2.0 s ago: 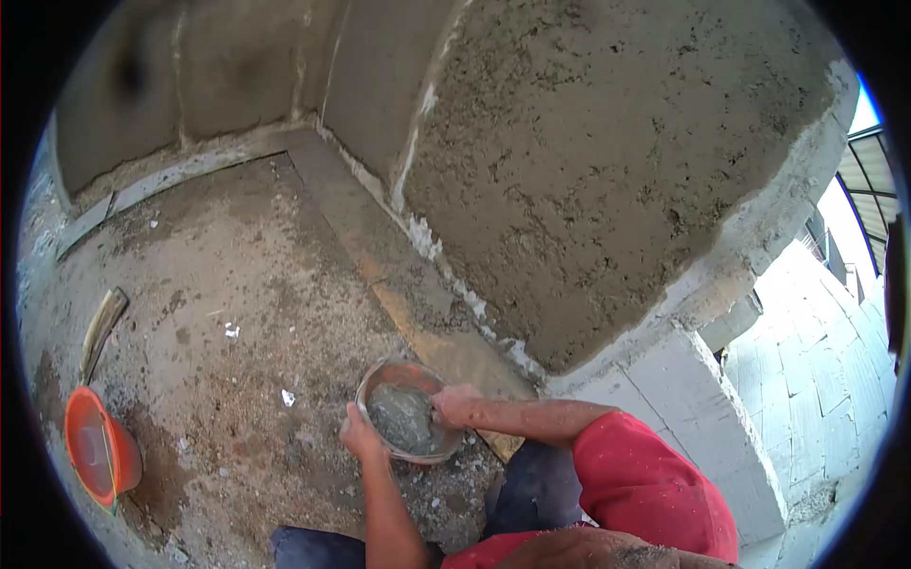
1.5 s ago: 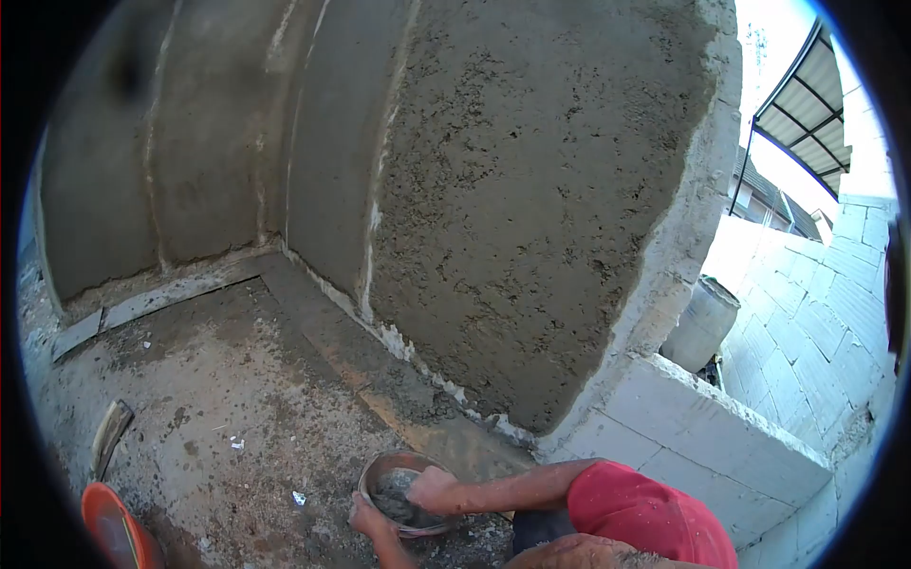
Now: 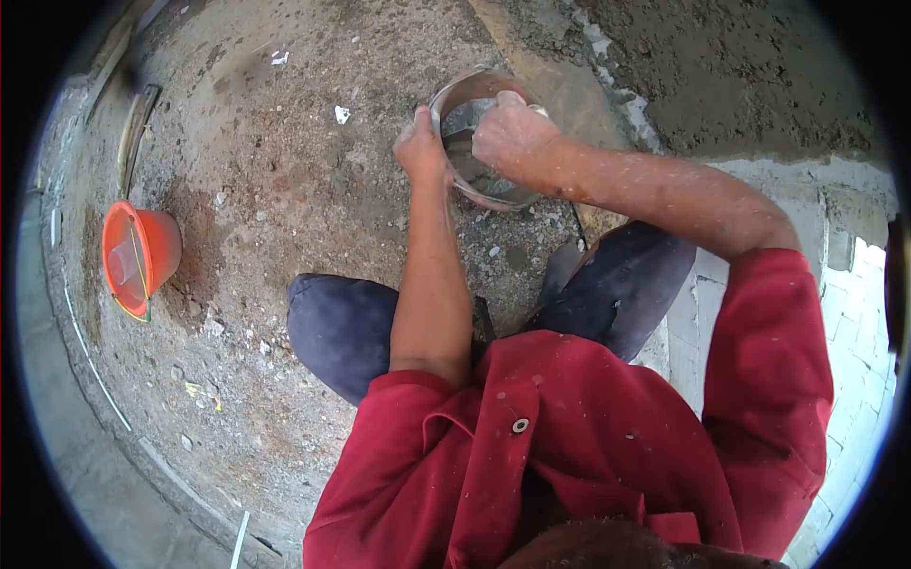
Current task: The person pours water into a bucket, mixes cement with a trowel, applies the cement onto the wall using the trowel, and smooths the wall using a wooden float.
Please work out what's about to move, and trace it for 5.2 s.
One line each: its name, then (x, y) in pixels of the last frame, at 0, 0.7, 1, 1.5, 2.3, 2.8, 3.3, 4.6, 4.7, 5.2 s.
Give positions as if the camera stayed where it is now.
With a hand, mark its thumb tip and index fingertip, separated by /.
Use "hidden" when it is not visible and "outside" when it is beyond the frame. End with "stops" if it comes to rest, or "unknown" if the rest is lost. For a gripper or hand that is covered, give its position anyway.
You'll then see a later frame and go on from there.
metal trowel: (467, 144) (514, 175) (504, 128) (503, 148) (499, 136) (510, 112) (507, 139) (513, 119) (533, 136) (498, 149)
left hand: (421, 105)/(435, 111) (446, 105)/(441, 119) (427, 106)/(433, 113) (418, 108)/(429, 114) (416, 116)/(427, 118) (417, 113)/(429, 120) (414, 115)/(426, 121) (414, 119)/(426, 120) stops
right hand: (512, 151)/(515, 150) (525, 185)/(535, 187) (536, 143)/(540, 134) (525, 156)/(525, 147) (529, 151)/(526, 146) (540, 134)/(538, 132) (540, 155)/(542, 154) (546, 137)/(545, 130) (546, 158)/(550, 150) (525, 166)/(522, 158)

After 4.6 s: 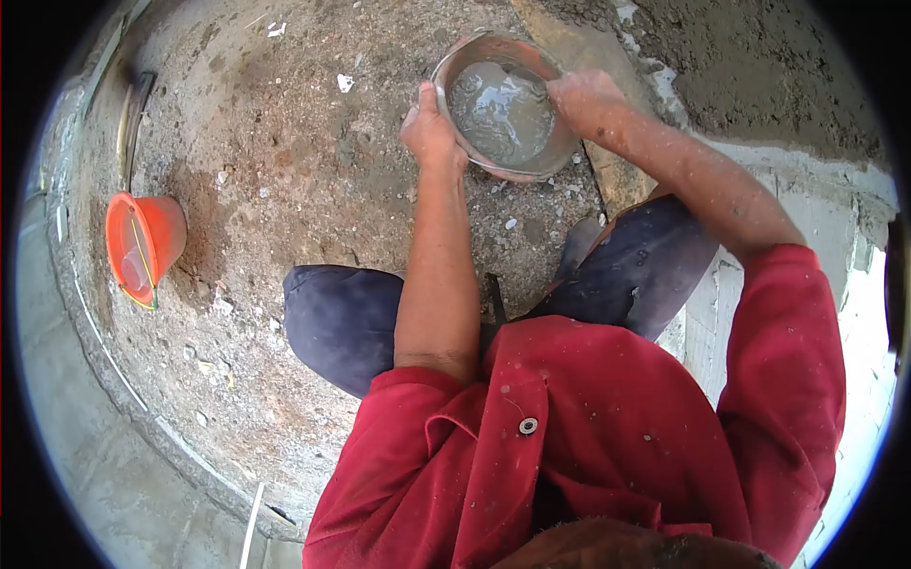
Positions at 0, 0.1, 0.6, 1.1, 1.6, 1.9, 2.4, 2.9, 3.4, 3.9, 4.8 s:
cement-stained bucket with wire handle: (507, 105) (507, 105) (506, 109) (508, 110) (509, 104) (543, 93) hidden hidden hidden hidden hidden
metal trowel: (532, 85) (554, 105) (515, 119) (550, 105) (542, 90) (596, 39) hidden hidden hidden hidden hidden
left hand: (422, 86)/(435, 86) (424, 86)/(438, 86) (425, 89)/(440, 89) (439, 114)/(433, 126) (503, 163)/(498, 143) (546, 176)/(513, 135) unknown
right hand: (569, 106)/(568, 99) (569, 129)/(573, 121) (546, 138)/(542, 128) (569, 159)/(582, 138) (575, 104)/(570, 96) (649, 84)/(635, 61) unknown

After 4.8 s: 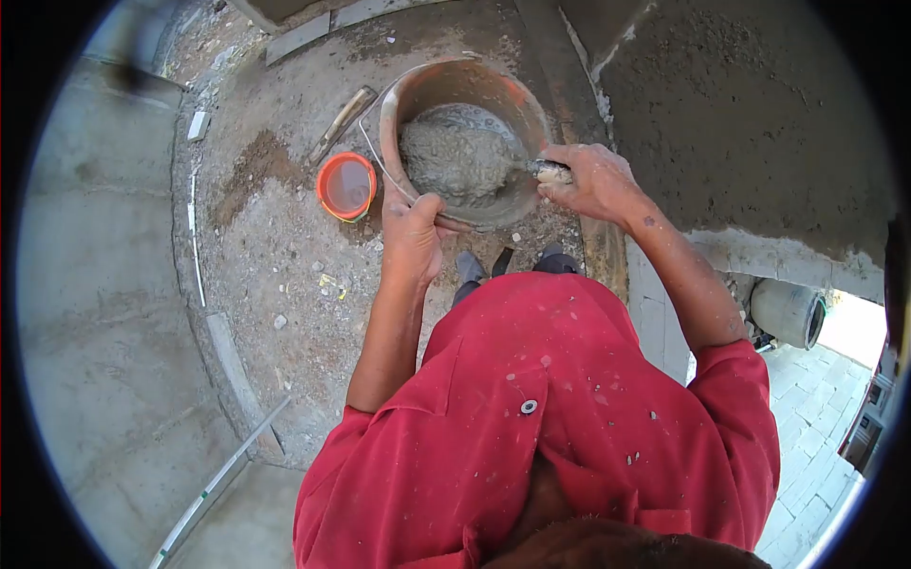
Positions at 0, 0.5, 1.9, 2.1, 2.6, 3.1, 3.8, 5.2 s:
cement-stained bucket with wire handle: (464, 145) (430, 126) (477, 54) (467, 72) (485, 95) (531, 58) (481, 103) (523, 77)
metal trowel: (501, 164) (524, 21) (529, 46) outside hidden (557, 83) (633, 18) (698, 35)
left hand: (441, 199)/(420, 159) (409, 179)/(393, 157) (455, 106)/(426, 71) (443, 121)/(413, 93) (466, 128)/(444, 107) (510, 98)/(481, 63) (463, 137)/(458, 131) (496, 105)/(486, 95)
right hand: (547, 191)/(544, 167) (593, 53)/(587, 44) (585, 73)/(574, 53) outside unknown

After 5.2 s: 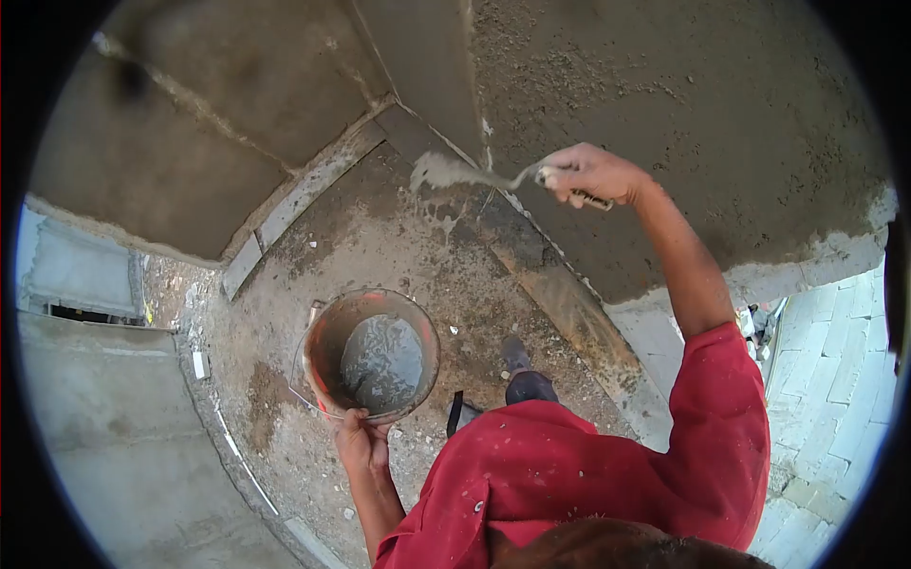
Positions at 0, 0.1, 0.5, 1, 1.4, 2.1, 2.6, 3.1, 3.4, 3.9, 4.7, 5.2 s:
cement-stained bucket with wire handle: (372, 357) (378, 358) (393, 346) (344, 398) (330, 375) (396, 309) (364, 288) (363, 309) (396, 303) (396, 277) (373, 369) (445, 300)
metal trowel: (487, 179) (641, 55) (452, 278) (377, 393) (344, 365) (451, 202) (395, 302) (396, 269) (515, 142) (423, 257) (431, 319) (526, 206)
left hand: (361, 412)/(354, 395) (368, 408)/(353, 385) (381, 402)/(365, 371) (351, 441)/(321, 404) (328, 423)/(310, 405) (382, 352)/(372, 333) (360, 332)/(340, 304) (357, 338)/(339, 328) (389, 329)/(374, 319) (382, 326)/(365, 299) (368, 412)/(345, 396) (433, 346)/(414, 323)
right hand: (549, 182)/(552, 191) (674, 84)/(666, 85) (525, 288)/(511, 268) (396, 402)/(388, 378) (378, 365)/(373, 348) (499, 208)/(490, 193) (419, 306)/(410, 288) (426, 273)/(421, 266) (535, 155)/(537, 145) (455, 272)/(447, 261) (470, 318)/(461, 312) (579, 223)/(569, 202)

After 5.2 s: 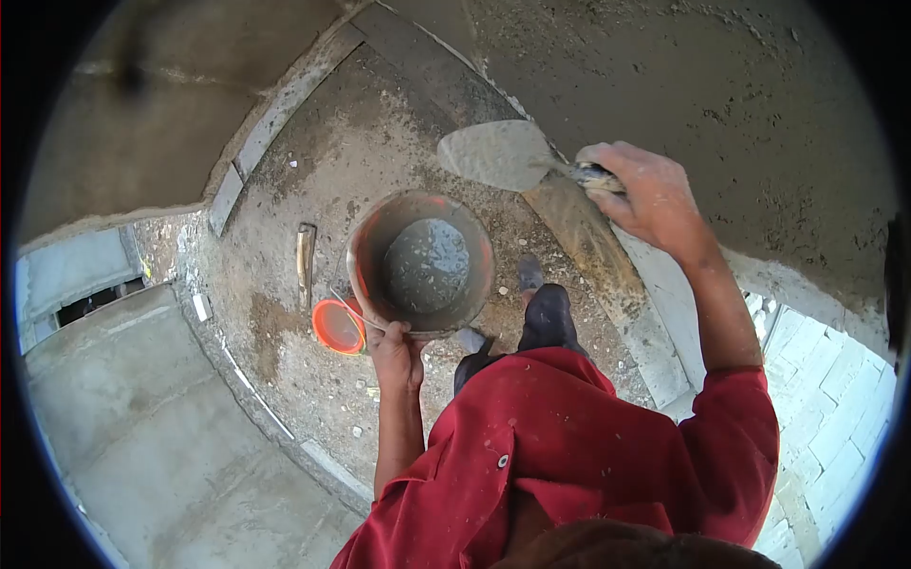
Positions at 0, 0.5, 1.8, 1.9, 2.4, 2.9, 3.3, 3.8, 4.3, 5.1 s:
cement-stained bucket with wire handle: (420, 265) (355, 321) (440, 280) (446, 270) (410, 320) (389, 342) (427, 307) (415, 312) (351, 420) (449, 369)
metal trowel: (524, 159) (402, 252) (565, 131) (532, 187) (442, 321) (423, 343) (603, 128) (426, 306) (383, 408) (760, 185)
left hand: (408, 326)/(386, 294) (358, 380)/(322, 335) (431, 330)/(408, 303) (433, 324)/(410, 294) (400, 377)/(376, 340) (387, 391)/(360, 369) (420, 354)/(398, 330) (399, 378)/(375, 337) (354, 459)/(325, 432) (445, 426)/(415, 401)
right hand: (600, 191)/(588, 159) (466, 266)/(444, 246) (620, 164)/(614, 134) (594, 209)/(581, 187) (473, 333)/(464, 307) (463, 344)/(452, 327) (645, 170)/(644, 150) (496, 326)/(475, 305) (415, 417)/(405, 395) (784, 258)/(784, 222)

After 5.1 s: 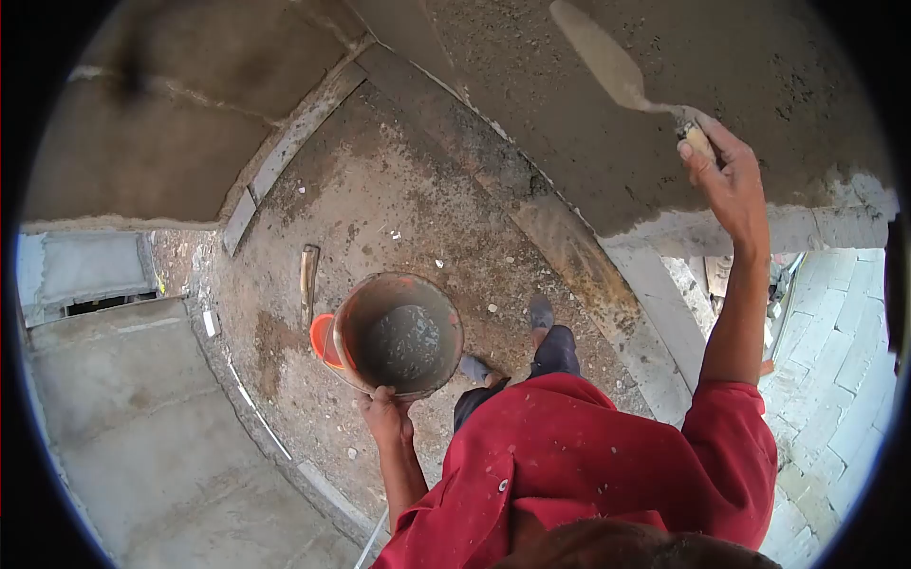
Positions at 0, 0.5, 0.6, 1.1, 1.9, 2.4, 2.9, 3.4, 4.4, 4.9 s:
cement-stained bucket with wire handle: (399, 336) (417, 345) (402, 372) (359, 406) (408, 373) (428, 405) (382, 485) (398, 459) (485, 479) (450, 529)
metal trowel: (629, 87) (411, 358) (405, 336) (389, 410) (587, 131) (417, 399) (412, 460) (468, 463) (496, 440) (483, 478)
left hand: (390, 391)/(367, 367) (402, 403)/(376, 363) (390, 425)/(360, 386) (357, 449)/(331, 418) (409, 423)/(381, 404) (423, 453)/(395, 420) (390, 514)/(358, 496) (411, 507)/(373, 491) (471, 513)/(445, 490) (443, 546)/(410, 528)
right hand: (684, 146)/(680, 120) (469, 371)/(455, 358) (468, 364)/(455, 347) (414, 424)/(404, 400) (644, 181)/(641, 144) (475, 411)/(458, 401) (447, 464)/(432, 445) (518, 456)/(506, 436) (537, 455)/(525, 443) (524, 484)/(521, 468)

